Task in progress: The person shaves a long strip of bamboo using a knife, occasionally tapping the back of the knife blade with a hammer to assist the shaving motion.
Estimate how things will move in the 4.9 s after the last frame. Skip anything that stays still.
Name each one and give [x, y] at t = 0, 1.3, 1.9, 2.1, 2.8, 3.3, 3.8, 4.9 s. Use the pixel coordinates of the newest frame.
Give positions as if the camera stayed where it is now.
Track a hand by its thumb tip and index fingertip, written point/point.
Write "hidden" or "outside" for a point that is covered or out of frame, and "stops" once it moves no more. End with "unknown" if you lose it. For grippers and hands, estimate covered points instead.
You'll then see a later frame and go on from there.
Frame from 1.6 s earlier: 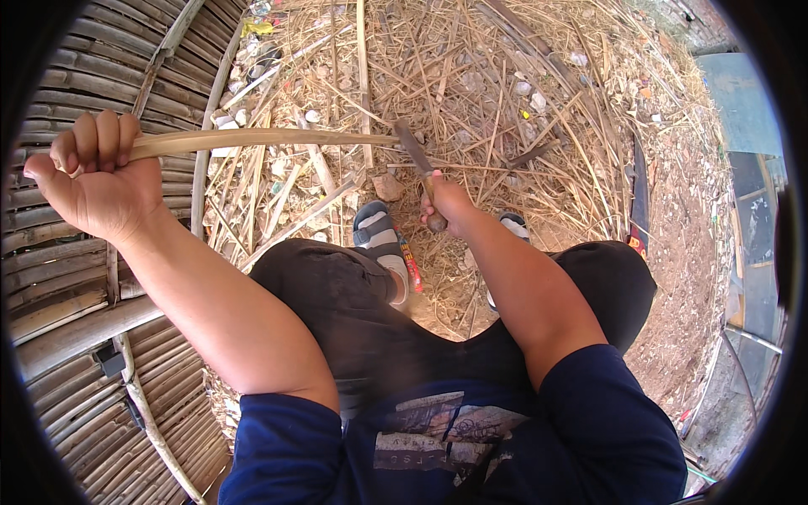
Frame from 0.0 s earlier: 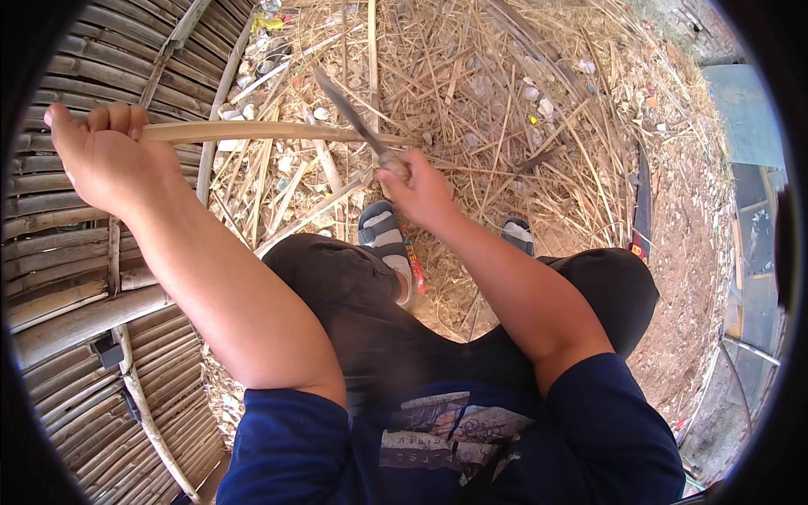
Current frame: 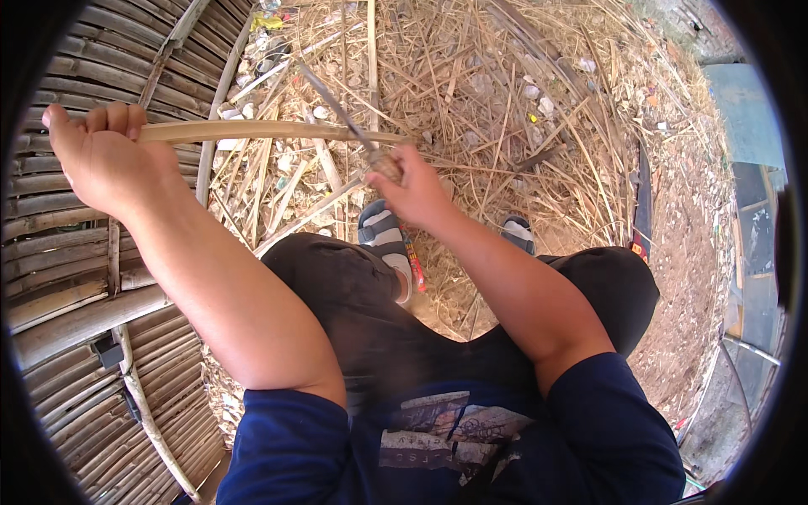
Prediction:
knife with wooden handle: [352, 126] [342, 126] [335, 117] [398, 149] [418, 152] [406, 161] [343, 130] [398, 161]
thin tan bamboo strip: [259, 129] [274, 128] [273, 128] [275, 128] [275, 123] [281, 123] [278, 129] [274, 125]
left hand: [61, 113]/[84, 133] [40, 152]/[79, 171] unknown
right hand: [377, 173]/[390, 170] [373, 190]/[380, 170] [376, 184]/[379, 165] [407, 196]/[415, 179] [424, 200]/[430, 191] [409, 203]/[416, 184] [368, 198]/[375, 177] [398, 199]/[410, 189]

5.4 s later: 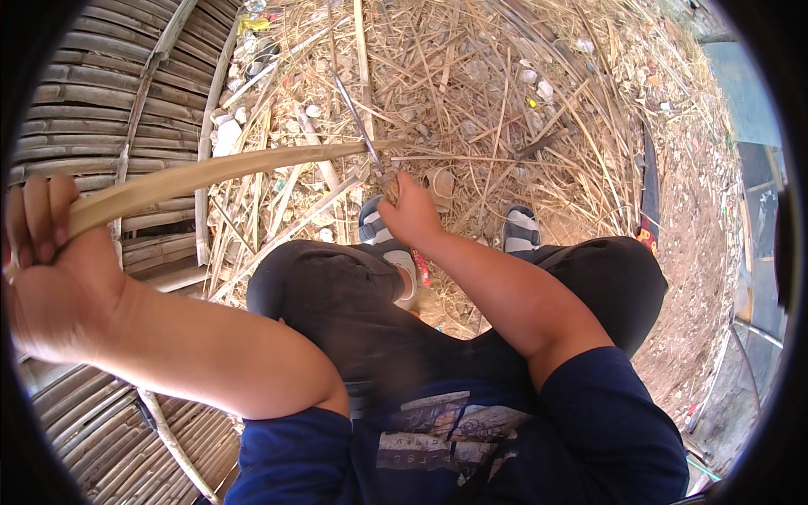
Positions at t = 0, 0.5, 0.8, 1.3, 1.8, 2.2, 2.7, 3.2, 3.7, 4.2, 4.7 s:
knife with wooden handle: [367, 141] [340, 146] [299, 132] [300, 144] [356, 152] [325, 90] hidden hidden hidden [21, 253] hidden
thin tan bamboo strip: [244, 149] [232, 165] [223, 177] [217, 173] [215, 173] [119, 197] [107, 80] hidden hidden hidden hidden
right hand: [382, 200]/[393, 186] [364, 205]/[373, 189] [340, 208]/[344, 184] [341, 209]/[343, 185] [375, 210]/[381, 193] [361, 171]/[371, 143] unknown

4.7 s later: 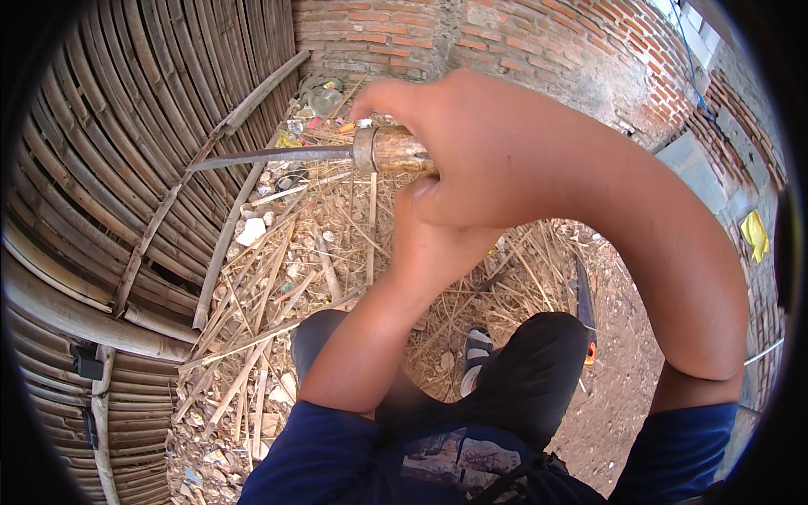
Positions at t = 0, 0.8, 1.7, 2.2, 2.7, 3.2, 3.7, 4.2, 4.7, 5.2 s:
knife with wooden handle: [323, 153] [343, 133] [357, 272] [352, 261] [354, 275] [342, 255] [351, 236] [355, 251] [385, 283] [377, 281]
left hand: [508, 198]/[497, 186] [526, 211]/[513, 181] [196, 137]/[248, 174] [208, 138]/[242, 181] [209, 137]/[233, 179] [217, 134]/[235, 178] [225, 129]/[239, 176] [217, 133]/[230, 179] [256, 116]/[262, 164] [227, 128]/[239, 171]
right hand: [440, 181]/[380, 119] [451, 174]/[403, 104] [371, 315]/[375, 300] [372, 316]/[374, 302] [373, 317]/[376, 303] [374, 316]/[378, 305] [377, 304]/[378, 290] [381, 307]/[384, 293] [395, 323]/[400, 315] [389, 322]/[389, 312]

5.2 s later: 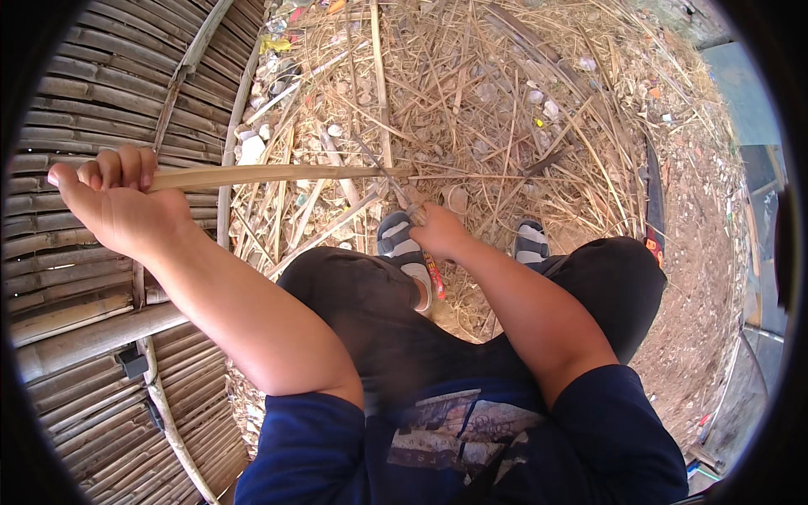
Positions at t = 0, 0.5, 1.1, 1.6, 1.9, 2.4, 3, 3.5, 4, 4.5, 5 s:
knife with wooden handle: [389, 181] [388, 180] [392, 180] [402, 183] [378, 170] [405, 190] [333, 169] [322, 168] [322, 172] [379, 176] [396, 182]
left hand: [59, 162]/[97, 183] [57, 153]/[98, 175] [61, 146]/[98, 172] [63, 146]/[97, 174] [64, 152]/[98, 180] [65, 148]/[99, 174] [63, 147]/[97, 172] [65, 159]/[97, 179] [66, 160]/[95, 180] [69, 154]/[95, 174] [68, 153]/[96, 180]
right hand: [409, 233]/[410, 218] [405, 237]/[410, 218] [406, 234]/[411, 217] [413, 231]/[422, 216] [400, 212]/[413, 211] [396, 230]/[403, 228] [362, 232]/[366, 221] [367, 228]/[375, 208] [373, 229]/[372, 198] [403, 228]/[411, 206] [414, 230]/[420, 211]

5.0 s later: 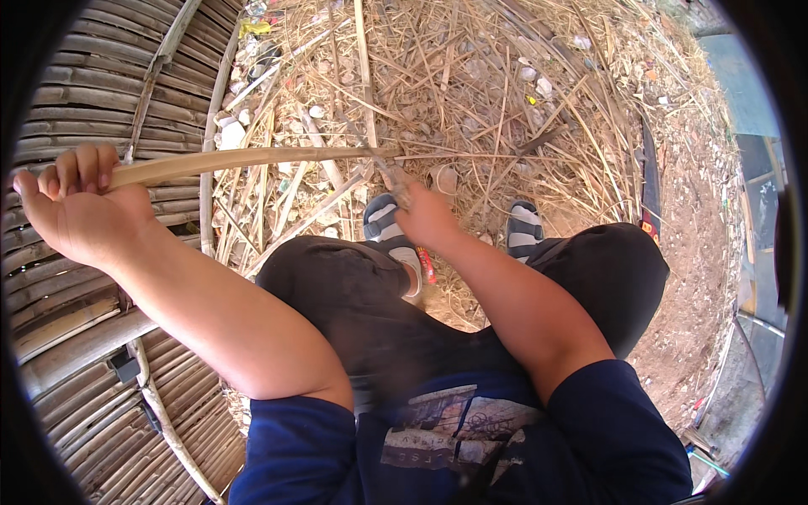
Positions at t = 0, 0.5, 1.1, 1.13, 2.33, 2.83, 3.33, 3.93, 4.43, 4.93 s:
knife with wooden handle: [381, 164] [387, 168] [369, 160] [383, 172] [572, 41] [645, 104] [636, 96] [637, 110] [622, 142] [613, 143]
thin tan bamboo strip: [235, 158] [234, 154] [231, 153] [230, 158] [162, 213] [173, 387] [160, 279] hidden hidden hidden
wide pale bamboo strip: [365, 63] [365, 63] [365, 63] [365, 63] [365, 63] [365, 63] [365, 63] [365, 63] [365, 63] [277, 42]
right hand: [401, 214]/[407, 194] [405, 214]/[415, 194] [410, 223]/[418, 202] [414, 225]/[422, 204] [562, 99]/[569, 96] [625, 111]/[627, 118] [622, 108]/[623, 110] [642, 165]/[645, 162] [640, 202]/[641, 191] [634, 204]/[638, 194]

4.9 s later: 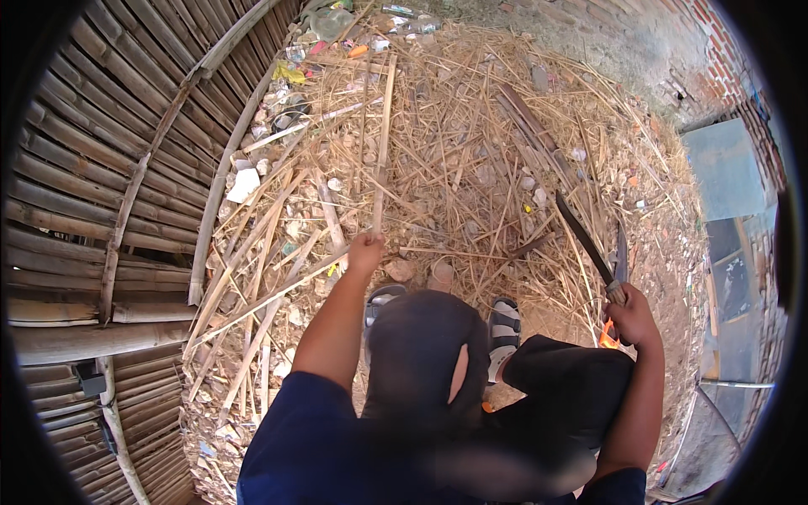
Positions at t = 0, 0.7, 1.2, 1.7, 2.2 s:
knife with wooden handle: [596, 258] [585, 155] [679, 176] [708, 220] [662, 155]
wide pale bamboo strip: [384, 143] [349, 111] [584, 161] [628, 170] [590, 125]
left hand: [382, 238]/[380, 239] [266, 305]/[268, 305] [328, 280]/[327, 277] [365, 254]/[362, 245] [650, 192]/[640, 161]
right hand: [607, 308]/[610, 299] [568, 206]/[564, 195] [658, 163]/[645, 164] [681, 204]/[677, 212] [615, 196]/[625, 192]

